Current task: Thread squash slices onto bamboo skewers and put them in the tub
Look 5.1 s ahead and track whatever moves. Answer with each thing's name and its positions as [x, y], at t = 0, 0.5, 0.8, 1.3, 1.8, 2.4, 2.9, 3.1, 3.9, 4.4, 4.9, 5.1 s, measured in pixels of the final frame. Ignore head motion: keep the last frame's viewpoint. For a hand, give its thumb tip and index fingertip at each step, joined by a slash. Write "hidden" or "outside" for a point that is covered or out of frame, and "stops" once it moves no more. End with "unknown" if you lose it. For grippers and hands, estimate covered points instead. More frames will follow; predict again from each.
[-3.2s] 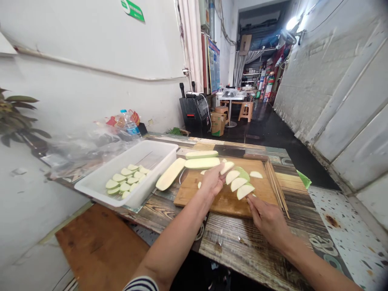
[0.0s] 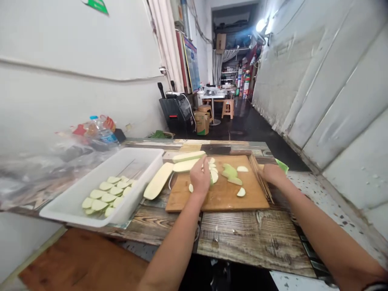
bamboo skewer: hidden [261, 177] [258, 168] [238, 187] [236, 186] [236, 188] [233, 192] [232, 192] [233, 190] [235, 187] [248, 180] [269, 170]
half-moon squash slice: hidden hidden [221, 167] [213, 165] [215, 166] [218, 168] [218, 166] [217, 165] [220, 167] [225, 170] [242, 170] [265, 160]
left hand: [211, 162]/[211, 158] [237, 182]/[240, 179] [223, 165]/[224, 163] [211, 163]/[213, 162] [214, 163]/[215, 162] [218, 165]/[219, 164] [215, 162]/[216, 162] [215, 163]/[215, 163] [218, 164]/[217, 164] [223, 167]/[223, 168] [234, 170]/[235, 168] [232, 177]/[232, 172]
right hand: [259, 169]/[263, 172] [265, 172]/[264, 178] [259, 173]/[252, 169] [245, 197]/[237, 190] [245, 197]/[237, 190] [243, 197]/[235, 194] [234, 192]/[231, 196] [233, 192]/[227, 193] [234, 191]/[230, 192] [233, 188]/[229, 190] [247, 176]/[243, 179] [267, 168]/[259, 168]

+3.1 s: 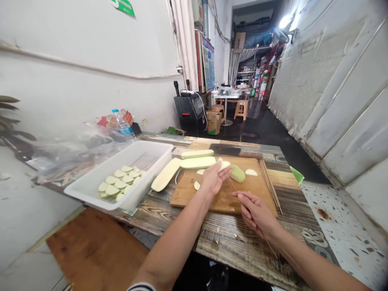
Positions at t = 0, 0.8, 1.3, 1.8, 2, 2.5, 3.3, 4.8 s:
bamboo skewer: [238, 194] [239, 193] [242, 190] [256, 184] [281, 176] [270, 182] [245, 194] [243, 192]
half-moon squash slice: [224, 165] [228, 167] [232, 171] [250, 173] [278, 165] [266, 172] [243, 191] [240, 189]
left hand: [222, 162]/[223, 163] [225, 164]/[225, 164] [230, 167]/[230, 168] [242, 172]/[243, 169] [238, 179]/[240, 174] [236, 180]/[234, 180] [220, 163]/[222, 162] [223, 163]/[226, 163]
right hand: [238, 195]/[232, 195] [240, 193]/[236, 195] [239, 190]/[235, 192] [256, 180]/[251, 182] [278, 173]/[270, 173] [268, 178]/[261, 180] [247, 197]/[242, 203] [243, 195]/[238, 199]

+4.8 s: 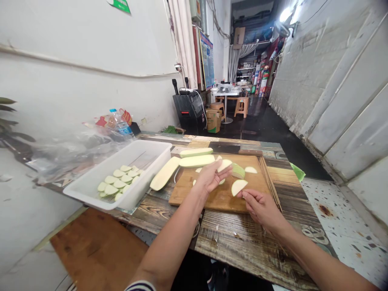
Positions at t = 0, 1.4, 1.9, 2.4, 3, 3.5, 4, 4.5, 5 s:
bamboo skewer: [242, 190] [240, 189] [239, 188] [240, 185] [265, 173] [261, 176] [252, 179] [244, 183] [240, 190]
half-moon squash slice: [239, 187] [237, 185] [236, 184] [237, 180] [263, 169] [260, 172] [251, 174] [241, 176] [238, 187]
half-moon squash slice: [224, 165] [225, 167] [227, 168] [235, 172] [262, 159] [257, 163] [247, 165] [237, 167] [231, 171]
left hand: [222, 161]/[225, 161] [224, 163]/[224, 162] [226, 164]/[227, 164] [233, 167]/[236, 168] [236, 176]/[239, 178] [239, 179]/[239, 181] [247, 170]/[250, 172] [242, 172]/[244, 173] [229, 162]/[234, 164]
right hand: [242, 193]/[237, 197] [240, 191]/[235, 195] [238, 191]/[234, 193] [240, 188]/[236, 191] [264, 176]/[258, 178] [261, 178]/[254, 179] [251, 182]/[244, 186] [244, 189]/[241, 195] [240, 193]/[238, 200]

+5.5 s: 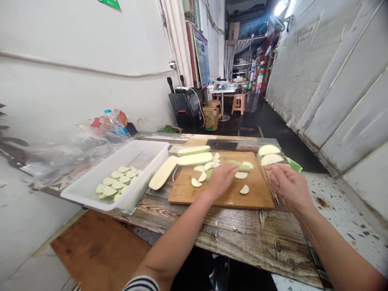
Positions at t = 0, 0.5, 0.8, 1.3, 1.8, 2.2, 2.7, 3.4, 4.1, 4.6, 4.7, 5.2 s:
bamboo skewer: [274, 164] [267, 167] [251, 180] [238, 188] [238, 187] [238, 187] [238, 186] [237, 187] [235, 185] [237, 182] [237, 183] [274, 160]
half-moon squash slice: [272, 159] [266, 163] [249, 176] [238, 189] [238, 187] [238, 187] [238, 186] [236, 187] [235, 185] [237, 182] [237, 183] [274, 161]
half-moon squash slice: [269, 150] [263, 154] [244, 167] [232, 180] [232, 179] [232, 179] [232, 178] [231, 179] [231, 177] [233, 175] [233, 175] [272, 153]
half-moon squash slice: [241, 175] [239, 174] [225, 159] [213, 156] [215, 158] [215, 158] [218, 159] [219, 161] [222, 164] [228, 166] [229, 167] [270, 144]
left hand: [240, 171]/[244, 170] [240, 175]/[243, 171] [222, 154]/[226, 156] [212, 155]/[213, 154] [213, 156]/[215, 156] [214, 157]/[215, 156] [217, 158]/[216, 158] [217, 157]/[219, 158] [221, 160]/[222, 160] [228, 164]/[230, 164] [229, 164]/[231, 164] [243, 171]/[243, 171]
right hand: [268, 169]/[263, 171] [266, 170]/[260, 172] [252, 184]/[246, 187] [241, 194]/[238, 201] [240, 194]/[238, 200] [240, 193]/[237, 200] [240, 191]/[236, 197] [238, 192]/[235, 198] [237, 189]/[237, 194] [237, 189]/[235, 194] [238, 189]/[235, 194] [273, 167]/[268, 169]

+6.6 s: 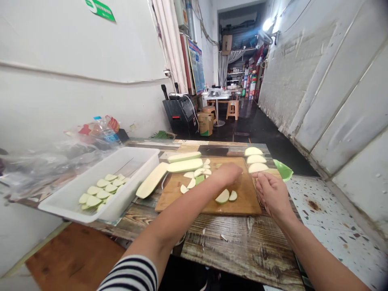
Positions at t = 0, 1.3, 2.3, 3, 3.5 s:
bamboo skewer: [258, 167] [227, 186] stops
half-moon squash slice: [258, 167] [230, 191] stops
half-moon squash slice: [256, 159] [224, 183] stops
half-moon squash slice: [253, 151] [218, 175] stops
half-moon squash slice: hidden [207, 163] [210, 164] [213, 165] [216, 167]
left hand: [238, 180]/[242, 178] [205, 160]/[205, 161] [210, 162]/[209, 162] [211, 161]/[212, 162] [213, 163]/[214, 164]
right hand: [258, 175]/[253, 177] [232, 197]/[230, 203] stops

